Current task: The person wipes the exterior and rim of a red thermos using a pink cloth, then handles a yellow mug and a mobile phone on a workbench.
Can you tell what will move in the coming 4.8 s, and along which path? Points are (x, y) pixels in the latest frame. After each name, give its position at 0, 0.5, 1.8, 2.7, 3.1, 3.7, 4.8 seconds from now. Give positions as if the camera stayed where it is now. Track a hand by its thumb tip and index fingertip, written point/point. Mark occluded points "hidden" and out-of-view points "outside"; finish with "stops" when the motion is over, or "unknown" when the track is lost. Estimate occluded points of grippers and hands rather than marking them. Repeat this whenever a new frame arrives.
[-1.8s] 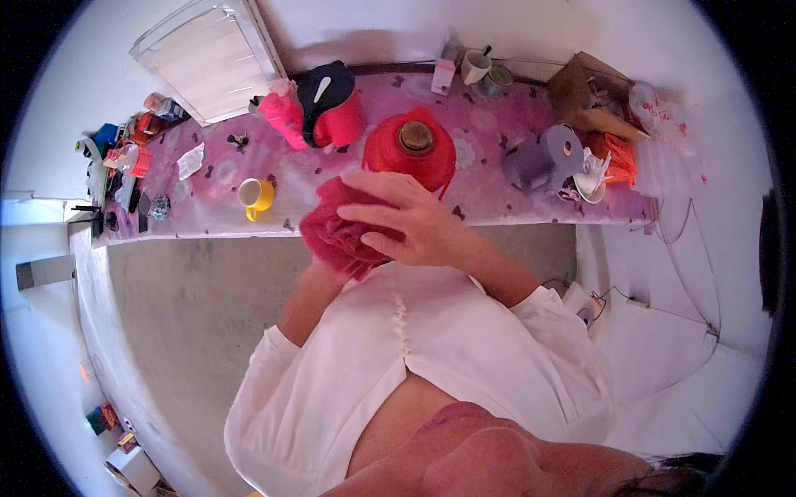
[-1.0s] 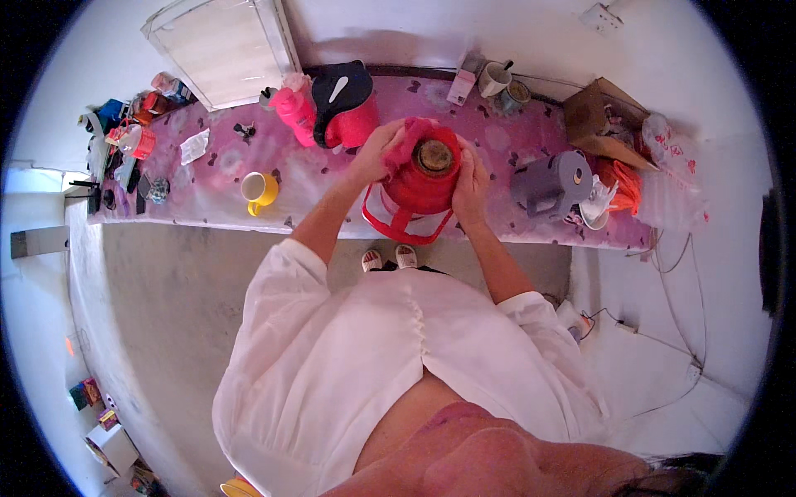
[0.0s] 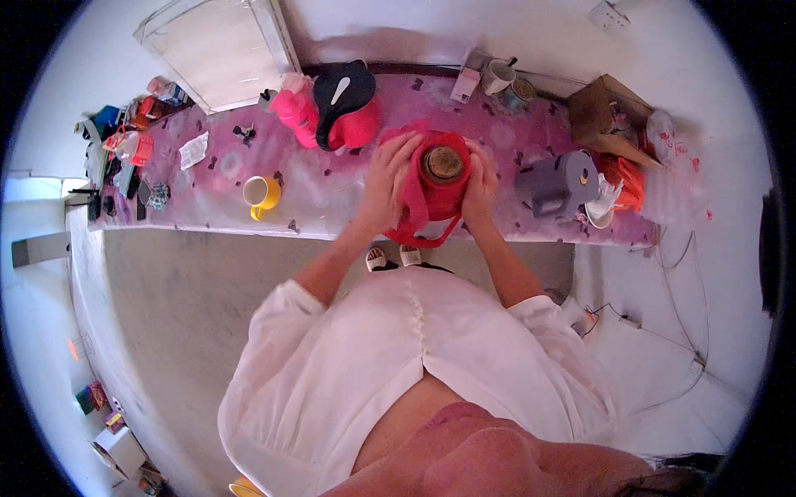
pink cloth: (410, 193) (397, 161) (406, 191) (392, 153) (399, 198) (411, 189) (396, 164)
red thermos with cork stopper: (439, 181) (426, 183) (430, 186) (424, 184) (431, 184) (435, 182) (423, 185)
left hand: (416, 171)/(427, 148) (429, 127)/(446, 133) (401, 156)/(412, 136) (409, 129)/(425, 126) (387, 184)/(389, 156) (407, 176)/(412, 147) (406, 134)/(420, 126)

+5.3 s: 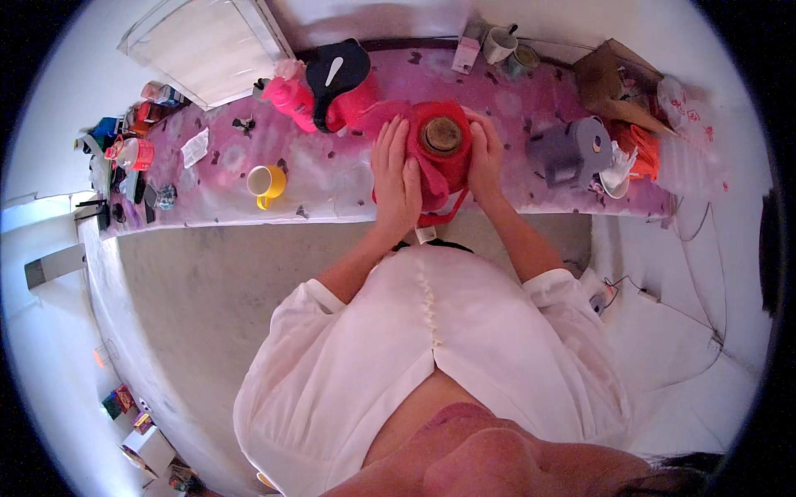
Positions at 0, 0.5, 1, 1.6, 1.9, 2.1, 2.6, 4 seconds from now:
pink cloth: (425, 174) (412, 155) (400, 129) (404, 137) (416, 161) stops
left hand: (408, 155)/(402, 121) (402, 133)/(413, 114) (393, 109)/(410, 98) (411, 99)/(427, 94) (408, 130)/(415, 108) (404, 117)/(418, 98) (403, 131)/(417, 111) (398, 149)/(398, 121)

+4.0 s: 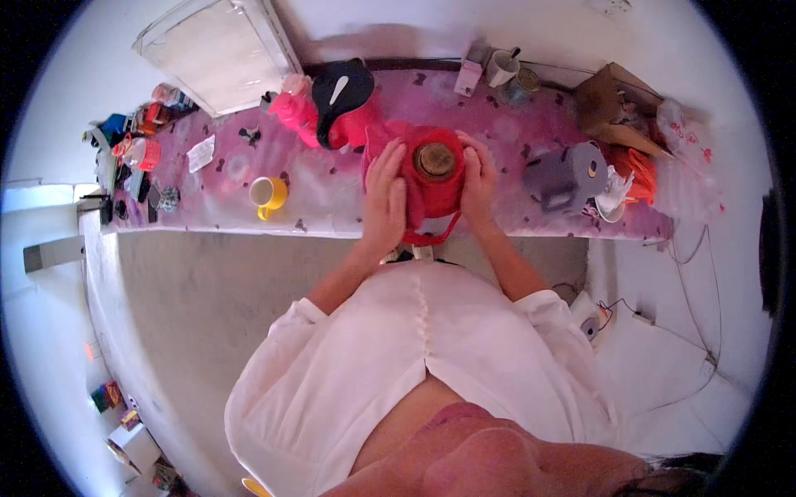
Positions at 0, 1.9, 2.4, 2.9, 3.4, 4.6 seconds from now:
pink cloth: (409, 186) (408, 182) (388, 176) (376, 185) (374, 179) (361, 180)
red thermos with cork stopper: (434, 178) (436, 174) (433, 173) (419, 176) (400, 175) (401, 180)
left hand: (397, 171)/(399, 143) (402, 188)/(392, 154) (376, 174)/(379, 151) (355, 179)/(368, 157) (374, 195)/(365, 173) (370, 203)/(359, 187)
right hand: (470, 149)/(459, 139) (469, 148)/(459, 138) (468, 147)/(464, 129) (435, 181)/(413, 144) (405, 173)/(396, 134) (391, 172)/(393, 135)

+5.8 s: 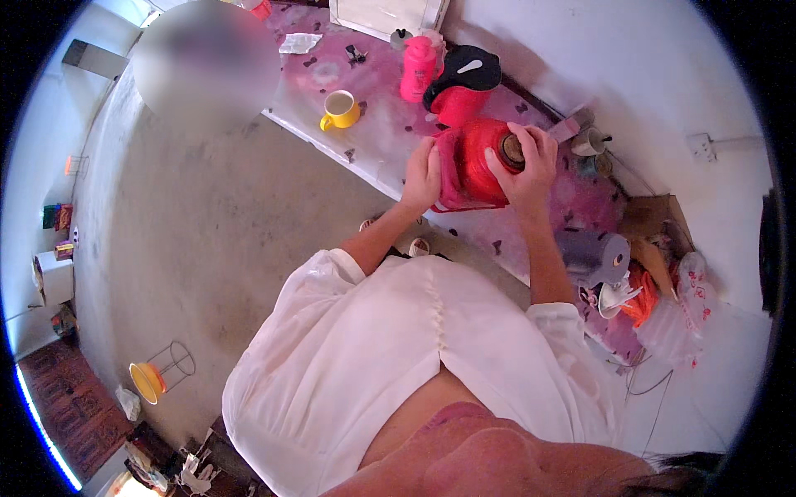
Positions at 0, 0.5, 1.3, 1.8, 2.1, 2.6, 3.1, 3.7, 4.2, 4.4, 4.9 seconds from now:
pink cloth: (449, 168) (443, 170) (437, 151) (472, 154) (456, 141) (459, 142) (462, 138) (474, 147) (472, 135) (475, 153) (470, 153)
left hand: (436, 155)/(436, 136) (437, 151)/(444, 141) (428, 133)/(429, 116) (473, 135)/(472, 117) (469, 182)/(469, 147) (469, 176)/(469, 143) (468, 171)/(469, 140) (472, 157)/(473, 125) (472, 161)/(473, 130) (475, 139)/(474, 119) (470, 141)/(469, 119)

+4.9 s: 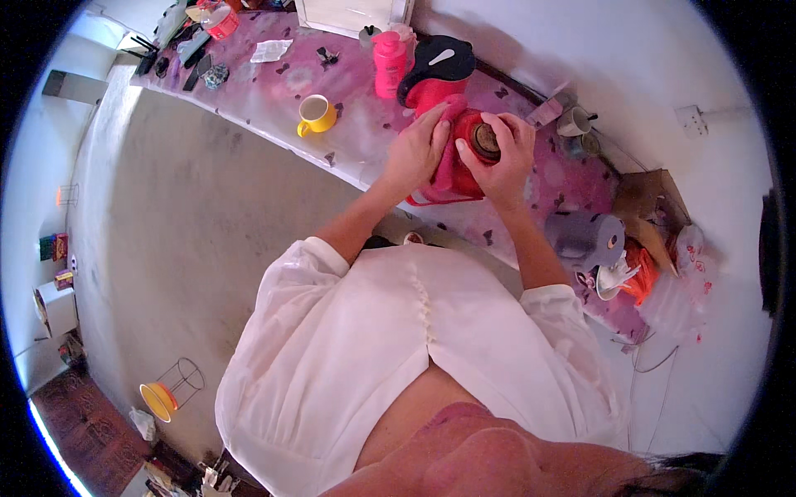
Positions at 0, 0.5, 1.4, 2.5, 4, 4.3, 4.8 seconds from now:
pink cloth: (446, 147) (420, 159) (422, 145) (407, 151) (423, 143) (405, 155) (449, 137)
left hand: (445, 134)/(442, 111) (416, 141)/(418, 131) (422, 171)/(419, 138) (417, 171)/(410, 145) (424, 168)/(412, 139) (410, 171)/(406, 144) (450, 152)/(443, 116)

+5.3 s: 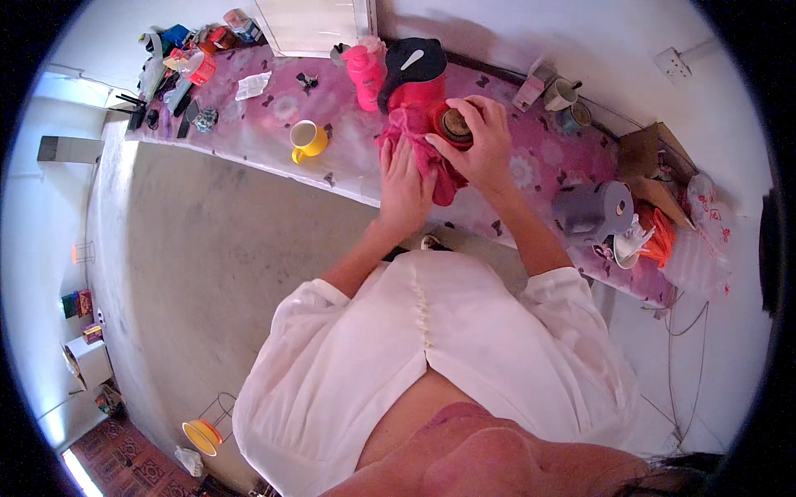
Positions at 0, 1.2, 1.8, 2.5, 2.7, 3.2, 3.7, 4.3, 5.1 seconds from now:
pink cloth: (417, 139) (410, 132) (413, 127) (415, 133) (433, 109) (413, 134) (427, 110) (422, 117) (436, 99)
red thermos with cork stopper: (448, 139) (445, 137) (445, 137) (446, 138) (436, 150) (445, 138) (432, 146) (444, 144) (439, 147)
left hand: (432, 167)/(419, 137) (422, 162)/(416, 135) (422, 150)/(421, 126) (422, 154)/(421, 127) (433, 117)/(435, 104) (420, 142)/(418, 122) (446, 99)/(456, 95) (425, 125)/(424, 114) (426, 119)/(431, 106)

